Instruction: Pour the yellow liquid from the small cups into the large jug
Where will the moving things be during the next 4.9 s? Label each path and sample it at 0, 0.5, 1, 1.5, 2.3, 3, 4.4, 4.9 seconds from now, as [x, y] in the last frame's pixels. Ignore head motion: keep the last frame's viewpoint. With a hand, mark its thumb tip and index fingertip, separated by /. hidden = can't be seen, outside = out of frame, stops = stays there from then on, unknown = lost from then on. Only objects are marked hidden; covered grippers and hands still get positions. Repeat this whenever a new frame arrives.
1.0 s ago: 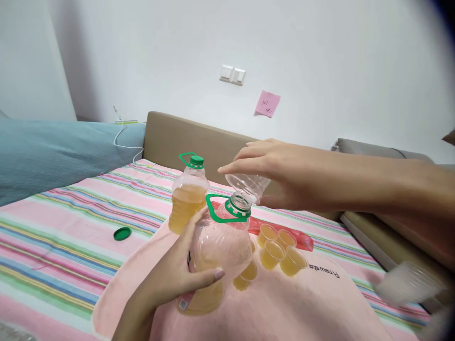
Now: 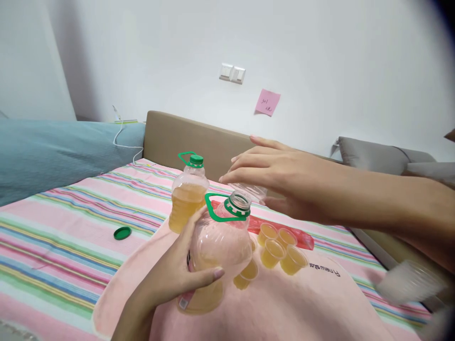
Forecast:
small clear plastic cup: [249, 189] [250, 190] [250, 191] [250, 187] [252, 182] [251, 185] [274, 178] [321, 245]
right hand: [257, 192]/[219, 196] [258, 192]/[219, 197] [256, 191]/[220, 197] [260, 190]/[224, 188] [261, 192]/[229, 181] [261, 191]/[227, 182] [272, 196]/[263, 156] [310, 247]/[315, 232]

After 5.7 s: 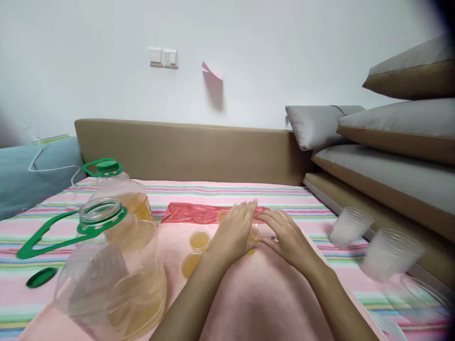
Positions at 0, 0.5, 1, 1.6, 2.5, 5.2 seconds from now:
small clear plastic cup: [260, 228] [262, 221] [262, 218] [261, 219] [264, 219] [444, 298]
left hand: [258, 241]/[263, 201] [260, 236]/[256, 205] [256, 236]/[254, 207] [253, 238]/[252, 208] [250, 232]/[258, 206] outside
right hand: [259, 234]/[251, 219] [266, 231]/[272, 199] [267, 223]/[272, 199] [270, 222]/[270, 203] [268, 225]/[273, 200] unknown

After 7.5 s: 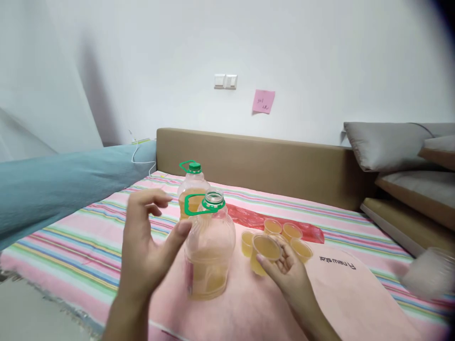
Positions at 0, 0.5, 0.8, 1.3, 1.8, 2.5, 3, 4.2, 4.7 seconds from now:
large open clear jug with green handle: [210, 248] [210, 247] [219, 245] [221, 245] [221, 244] [218, 244] [215, 244] stops
small clear plastic cup: [264, 256] [275, 215] [264, 203] [262, 201] [262, 200] [257, 194] [253, 191] [250, 188] [249, 187]
right hand: [258, 255]/[264, 240] [271, 211]/[271, 198] [261, 197]/[259, 187] [256, 198]/[256, 186] [254, 200]/[257, 185] [248, 200]/[249, 181] [243, 201]/[243, 179] [241, 202]/[238, 174] [240, 202]/[237, 171]

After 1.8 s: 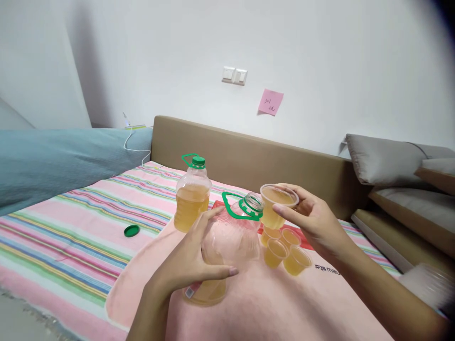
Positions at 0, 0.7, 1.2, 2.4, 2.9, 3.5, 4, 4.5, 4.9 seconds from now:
small clear plastic cup: [277, 206] [272, 198] [268, 195] [264, 192] [264, 190] [263, 190] [262, 189] stops
left hand: [235, 271]/[220, 210] [233, 269]/[217, 207] [231, 269]/[215, 208] [229, 268]/[213, 209] stops
right hand: [272, 205]/[272, 189] [266, 206]/[265, 183] [260, 206]/[258, 181] [258, 206]/[253, 175] [256, 206]/[253, 171] [257, 205]/[252, 168] [258, 204]/[250, 168] [258, 202]/[248, 167] [256, 200]/[244, 162]

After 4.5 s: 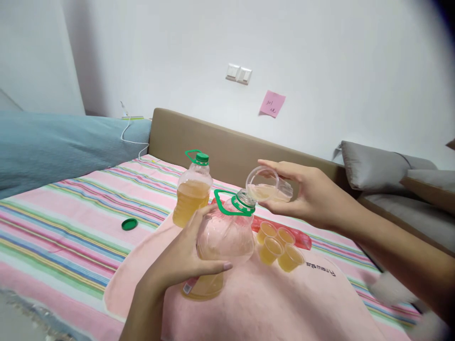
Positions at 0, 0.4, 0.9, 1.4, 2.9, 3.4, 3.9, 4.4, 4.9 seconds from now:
large open clear jug with green handle: [221, 246] [221, 246] [219, 246] [219, 246] [221, 246] [220, 244] [219, 239] [221, 232] [221, 232]
small clear plastic cup: [269, 188] [268, 186] [266, 182] [259, 180] [258, 168] [258, 177] [314, 223] [322, 234] [313, 239]
left hand: [231, 265]/[216, 207] [230, 264]/[215, 206] [228, 264]/[214, 206] [229, 263]/[214, 206] [229, 259]/[215, 205] [223, 253]/[211, 207] [210, 246]/[200, 201] unknown
right hand: [265, 201]/[255, 166] [263, 199]/[252, 161] [263, 197]/[246, 161] [260, 193]/[237, 163] [255, 192]/[227, 191] [252, 196]/[251, 158] [308, 222]/[316, 213] [316, 241]/[325, 223] [312, 247]/[312, 224]

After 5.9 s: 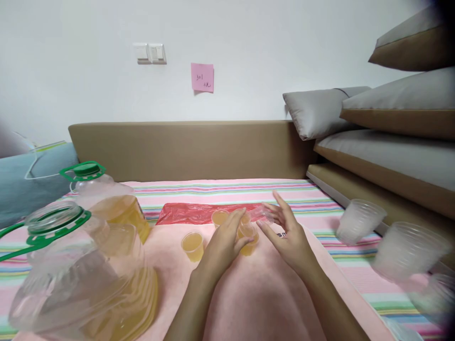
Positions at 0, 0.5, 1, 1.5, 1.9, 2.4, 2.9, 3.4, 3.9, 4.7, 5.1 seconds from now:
right hand: [260, 221]/[264, 197] [270, 215]/[268, 195] [261, 219]/[263, 198] [258, 219]/[255, 198] [258, 219]/[252, 201] [261, 218]/[259, 195] [260, 215]/[271, 189] [260, 217]/[258, 197] [260, 219]/[257, 199] [259, 221]/[258, 202] [261, 221]/[266, 196]

